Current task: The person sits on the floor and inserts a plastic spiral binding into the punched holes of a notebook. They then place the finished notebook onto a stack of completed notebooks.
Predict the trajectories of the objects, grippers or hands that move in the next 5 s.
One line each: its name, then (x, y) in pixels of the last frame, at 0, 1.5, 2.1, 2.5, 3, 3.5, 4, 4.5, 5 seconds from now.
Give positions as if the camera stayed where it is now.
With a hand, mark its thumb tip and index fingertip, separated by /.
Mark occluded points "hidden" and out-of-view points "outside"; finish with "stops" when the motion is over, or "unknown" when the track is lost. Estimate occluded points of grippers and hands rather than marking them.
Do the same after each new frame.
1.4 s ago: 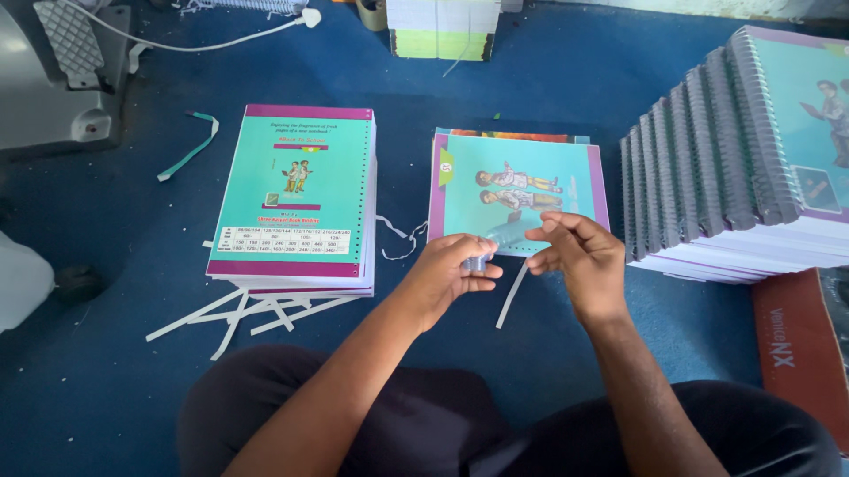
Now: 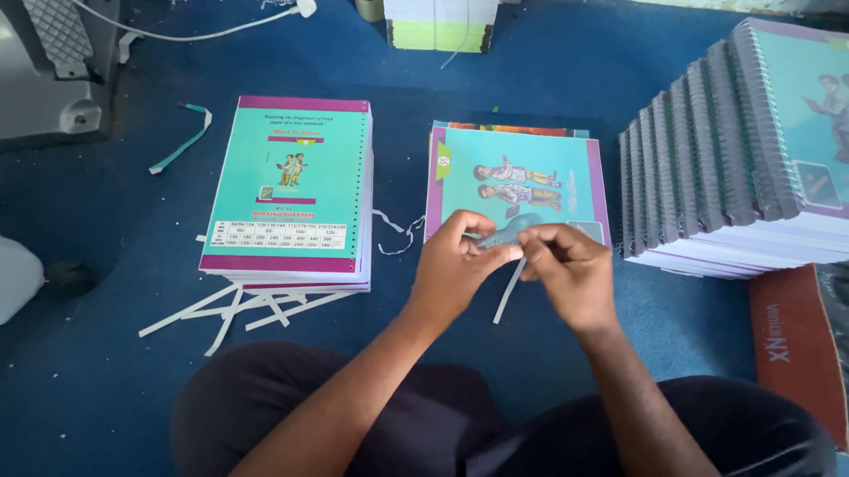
clear plastic spiral coil: (509, 232) (521, 222) (534, 191) (507, 187) (467, 188) (445, 196) (536, 190) (539, 213) (517, 204)
left hand: (517, 251)/(494, 228) (485, 228)/(496, 237) (395, 176)/(400, 188) (271, 157)/(274, 172) (133, 181)/(137, 185) (97, 205)/(97, 201) (363, 166)/(368, 173) (472, 215)/(485, 224) (508, 227)/(508, 214)
right hand: (526, 239)/(523, 237) (538, 235)/(535, 228) (635, 200)/(616, 198) (650, 197)/(635, 203) (668, 196)/(652, 203) (674, 199)/(661, 203) (653, 197)/(635, 203) (577, 211)/(572, 214) (513, 246)/(508, 238)

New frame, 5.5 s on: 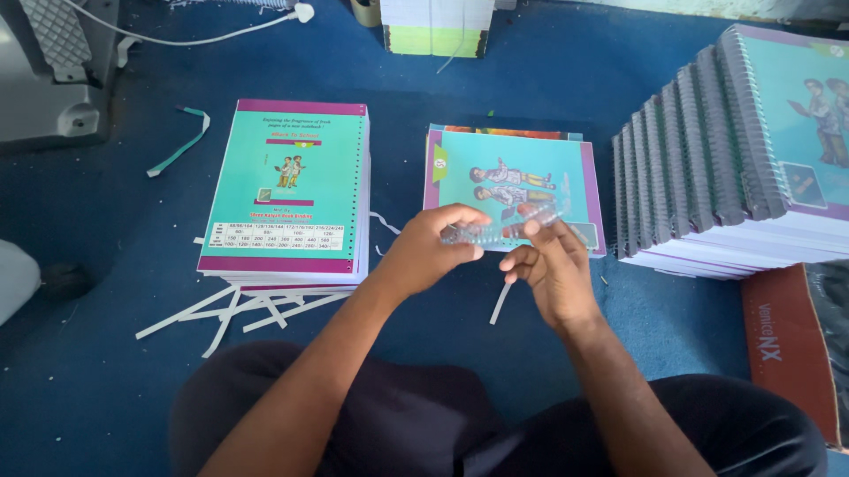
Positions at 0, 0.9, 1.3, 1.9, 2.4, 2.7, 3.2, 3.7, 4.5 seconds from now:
clear plastic spiral coil: (504, 231) (440, 286) (392, 293) (372, 297) (375, 296) (376, 292) (380, 286) (398, 275) (401, 277)
left hand: (479, 252)/(485, 222) (467, 262)/(478, 234) (430, 266)/(436, 247) (409, 246)/(400, 242) (406, 241)/(402, 249) (408, 242)/(404, 253) (414, 238)/(407, 254) (421, 221)/(424, 233) (427, 227)/(430, 236)
right hand: (532, 229)/(519, 217) (467, 264)/(463, 250) (453, 268)/(449, 258) (427, 257)/(421, 254) (426, 250)/(420, 248) (425, 250)/(418, 248) (426, 251)/(418, 250) (426, 244)/(421, 249) (432, 248)/(424, 255)

